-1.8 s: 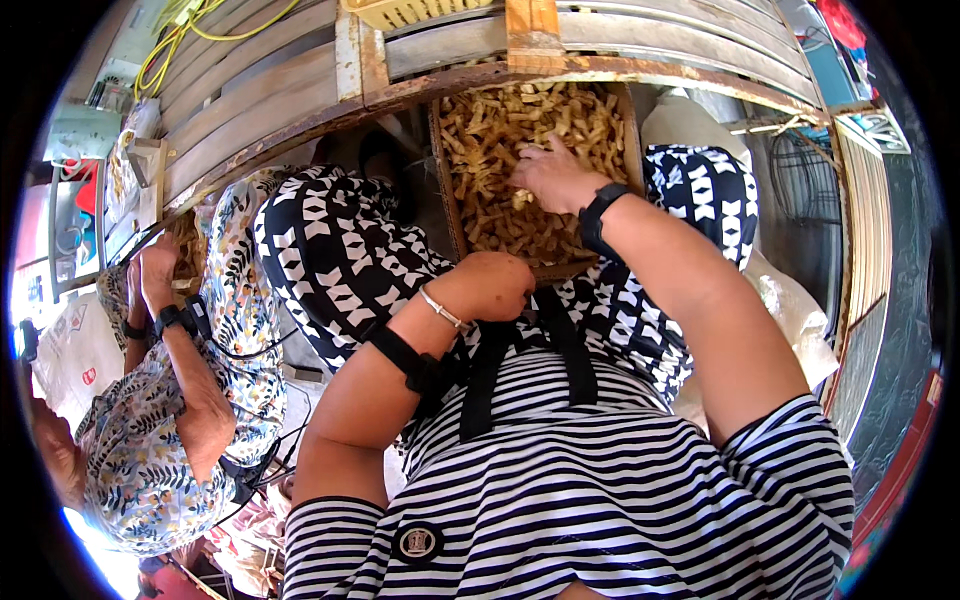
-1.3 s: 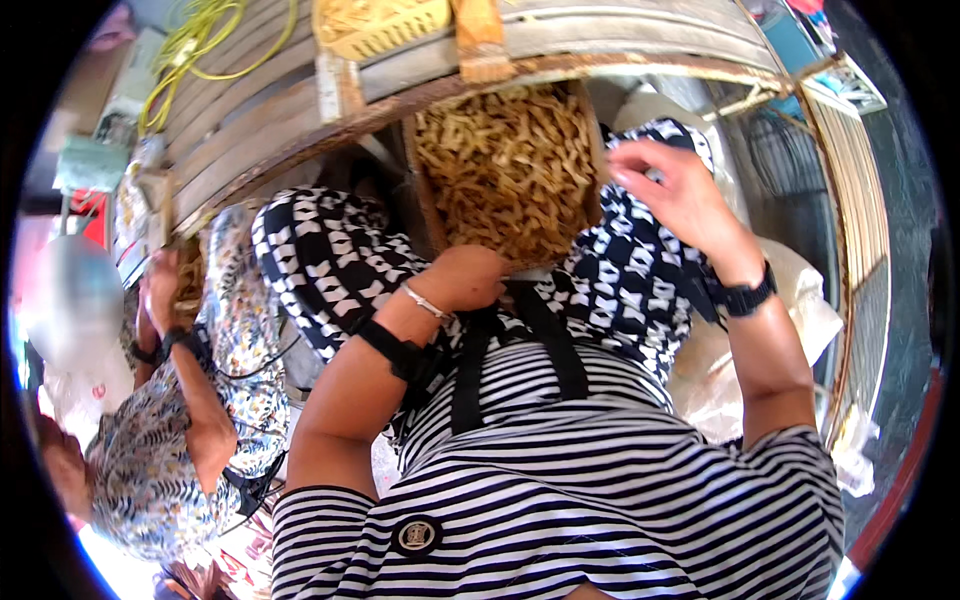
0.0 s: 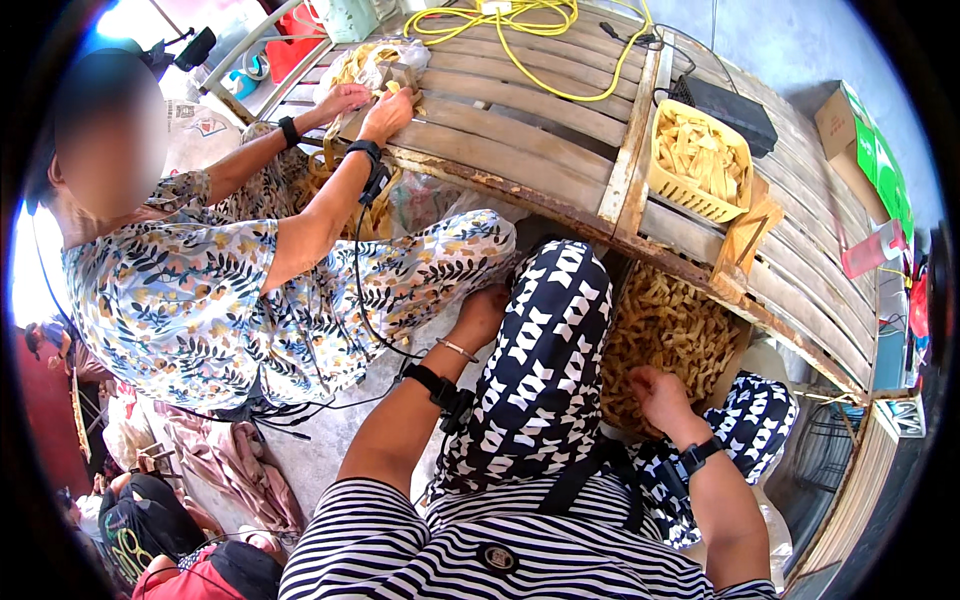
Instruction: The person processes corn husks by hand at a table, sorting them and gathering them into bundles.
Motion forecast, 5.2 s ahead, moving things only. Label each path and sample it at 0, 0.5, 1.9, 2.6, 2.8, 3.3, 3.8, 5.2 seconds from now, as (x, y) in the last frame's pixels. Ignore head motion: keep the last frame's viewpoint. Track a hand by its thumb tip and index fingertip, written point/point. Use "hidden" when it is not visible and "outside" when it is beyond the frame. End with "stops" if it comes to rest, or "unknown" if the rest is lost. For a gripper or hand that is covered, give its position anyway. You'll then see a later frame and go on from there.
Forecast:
left hand: (506, 303)/(507, 294) (451, 196)/(451, 192) (484, 225)/(469, 204) (482, 232)/(490, 218) (474, 234)/(479, 222) (473, 240)/(474, 228) (459, 236)/(460, 224) (473, 223)/(469, 213)
right hand: (635, 388)/(631, 377) (635, 387)/(633, 379) (668, 336)/(662, 328) (600, 331)/(595, 306) (597, 333)/(591, 313) (591, 344)/(586, 328) (590, 335)/(587, 324) (587, 344)/(584, 328)

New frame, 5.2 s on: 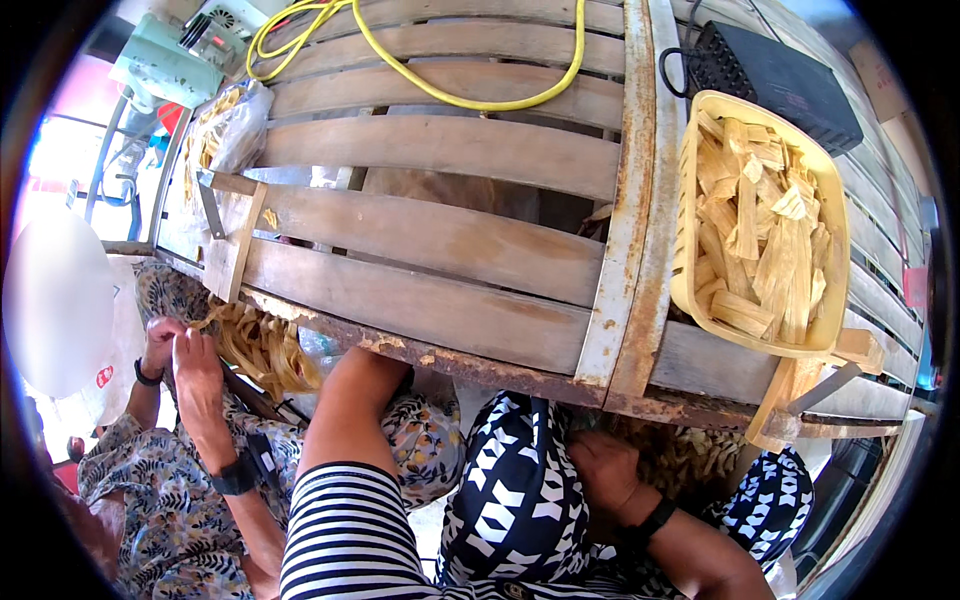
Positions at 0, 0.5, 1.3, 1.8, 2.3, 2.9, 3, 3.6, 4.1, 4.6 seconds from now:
left hand: (419, 293)/(413, 273) (416, 292)/(410, 273) (420, 288)/(414, 271) (418, 289)/(413, 274) (411, 291)/(407, 277) (366, 318)/(362, 301) (358, 327)/(355, 312) (284, 369)/(281, 336) unknown
right hand: (575, 469)/(571, 454) (574, 465)/(569, 455) (574, 466)/(571, 456) (573, 468)/(572, 456) (571, 464)/(567, 453) (581, 441)/(576, 430) (582, 439)/(577, 427) (610, 464)/(601, 449) outside/(565, 577) outside

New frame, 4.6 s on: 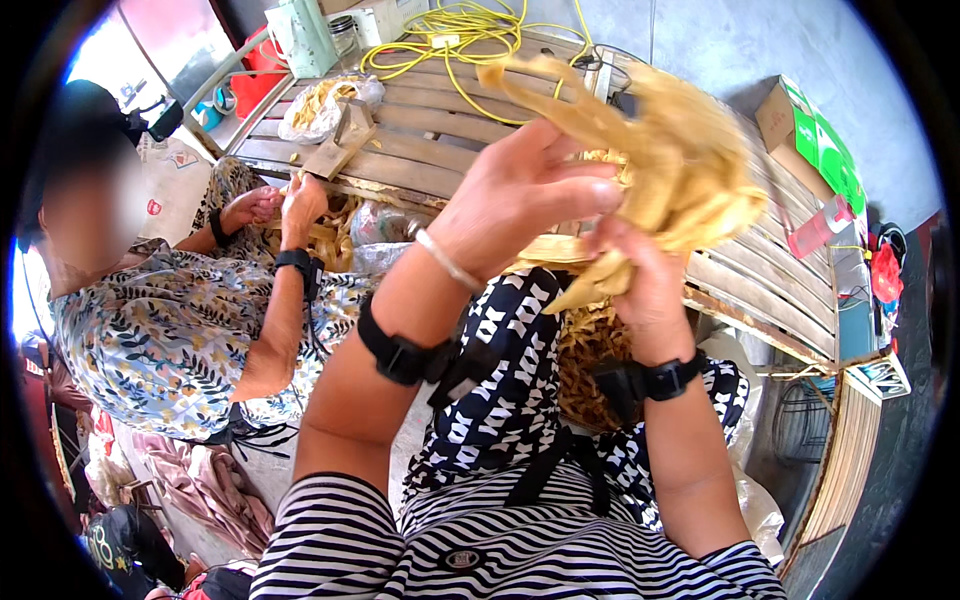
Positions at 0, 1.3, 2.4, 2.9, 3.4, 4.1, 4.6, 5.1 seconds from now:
bunch of long yellow husk strips: (675, 177) (721, 339) (610, 364) (633, 371) stops
long yellow husk strip: hidden hidden hidden (577, 349) (826, 334) (658, 319) (700, 305) (692, 298)
left hand: (588, 160)/(596, 147) (699, 505)/(700, 497) (588, 323)/(585, 322) (593, 300)/(602, 295) (717, 338)/(720, 328) (643, 314)/(654, 301) (707, 318)/(699, 329) (684, 299)/(688, 293)
right hand: (617, 225)/(621, 191) (726, 433)/(720, 392) (624, 334)/(624, 334) (566, 377)/(571, 378) (885, 348)/(872, 345) (661, 317)/(658, 317) (693, 305)/(700, 307) (692, 288)/(686, 298)

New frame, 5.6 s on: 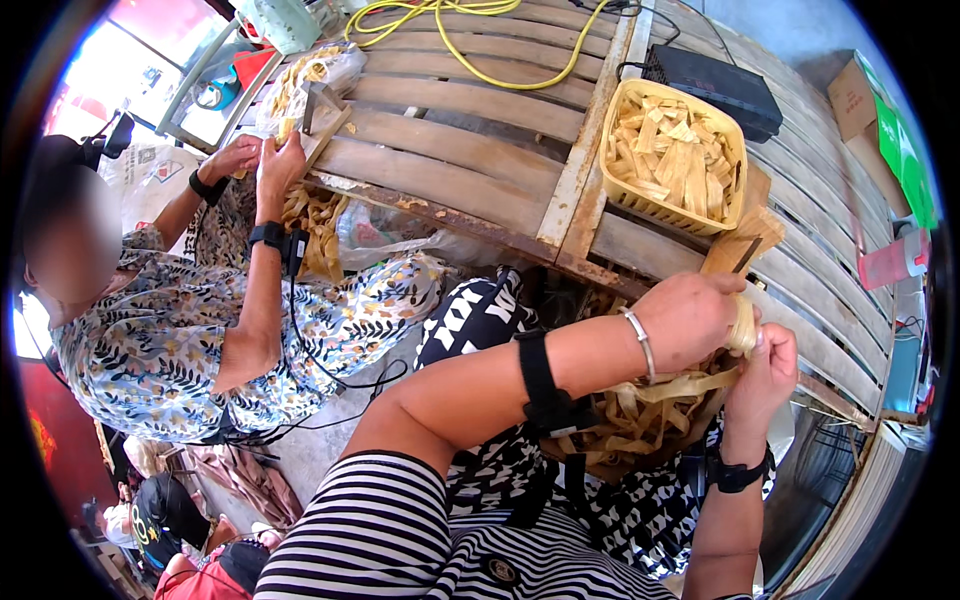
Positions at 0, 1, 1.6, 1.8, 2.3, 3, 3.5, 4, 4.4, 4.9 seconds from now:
long yellow husk strip: (741, 324) (711, 313) (717, 301) (690, 263) (699, 395) (686, 317) (689, 324) (698, 316) (672, 278) (650, 365)
left hand: (732, 332)/(734, 318) (707, 269)/(708, 261) (710, 285)/(707, 278) (695, 255)/(680, 252) (696, 405)/(678, 420) (679, 322)/(687, 307) (695, 287)/(698, 287) (694, 302)/(689, 293) (690, 256)/(673, 249) (678, 309)/(678, 323)
right hand: (759, 330)/(750, 332) (729, 327)/(714, 370) (732, 311)/(730, 318) (731, 282)/(740, 288) (715, 337)/(718, 346) (708, 319)/(694, 325) (716, 336)/(692, 384) (720, 321)/(712, 335) (740, 285)/(749, 287) (695, 326)/(695, 302)

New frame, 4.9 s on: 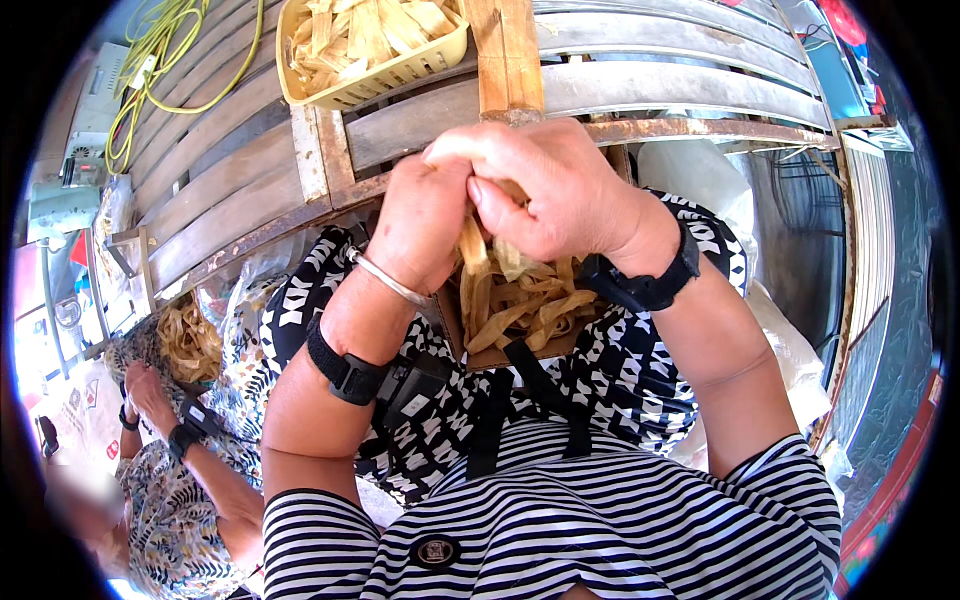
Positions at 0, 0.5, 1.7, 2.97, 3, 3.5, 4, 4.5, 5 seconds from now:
long yellow husk strip: (477, 240) (495, 191) (479, 157) (482, 132) (487, 128) (499, 199) (487, 146) (494, 177) (476, 137)
left hand: (475, 155)/(493, 167) (510, 222)/(530, 168) (461, 149)/(459, 136) (459, 127)/(469, 122) (464, 128)/(474, 127) (552, 250)/(582, 234) (484, 154)/(490, 130) (484, 172)/(494, 163) (450, 138)/(443, 122)
right hand: (492, 163)/(458, 141) (490, 186)/(482, 205) (519, 163)/(517, 220) (503, 124)/(511, 141) (497, 131)/(510, 143) (549, 90)/(545, 124) (520, 126)/(510, 144) (511, 158)/(517, 195) (534, 144)/(539, 190)

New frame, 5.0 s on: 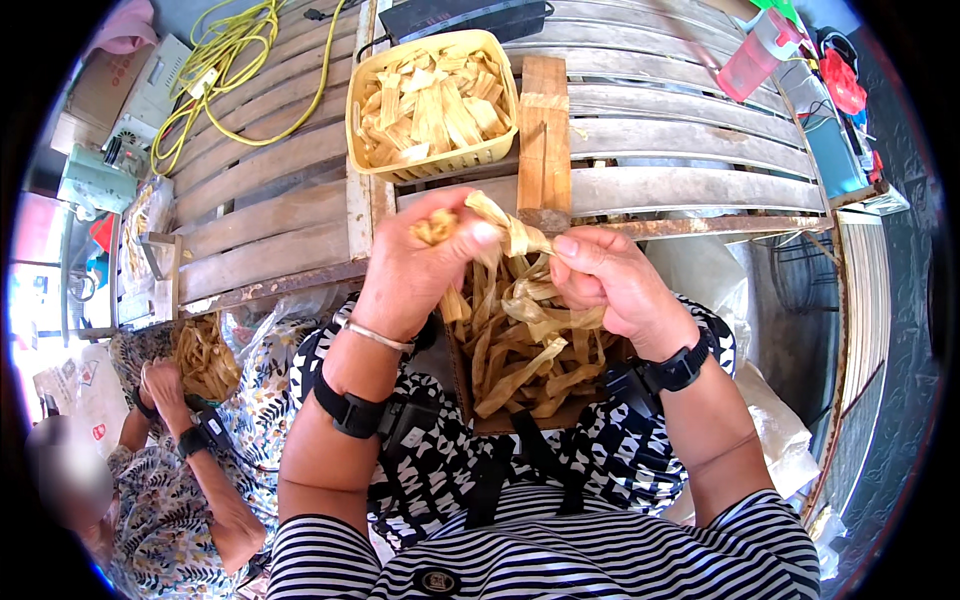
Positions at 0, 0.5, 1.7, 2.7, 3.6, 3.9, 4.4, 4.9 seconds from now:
long yellow husk strip: (513, 232) (536, 212) (527, 281) (514, 251) (481, 219) (433, 229) (493, 297) (506, 262)
left hand: (492, 231)/(486, 215) (512, 206)/(511, 198) (542, 303)/(561, 257) (481, 225)/(490, 225) (482, 183)/(488, 169) (456, 225)/(461, 217) (484, 326)/(520, 319) (505, 267)/(520, 241)
right hand: (559, 243)/(559, 281) (570, 205)/(575, 215) (523, 275)/(520, 297) (566, 246)/(561, 294) (557, 178)/(568, 170) (499, 262)/(493, 244) (527, 230)/(534, 246) (527, 250)/(516, 250)

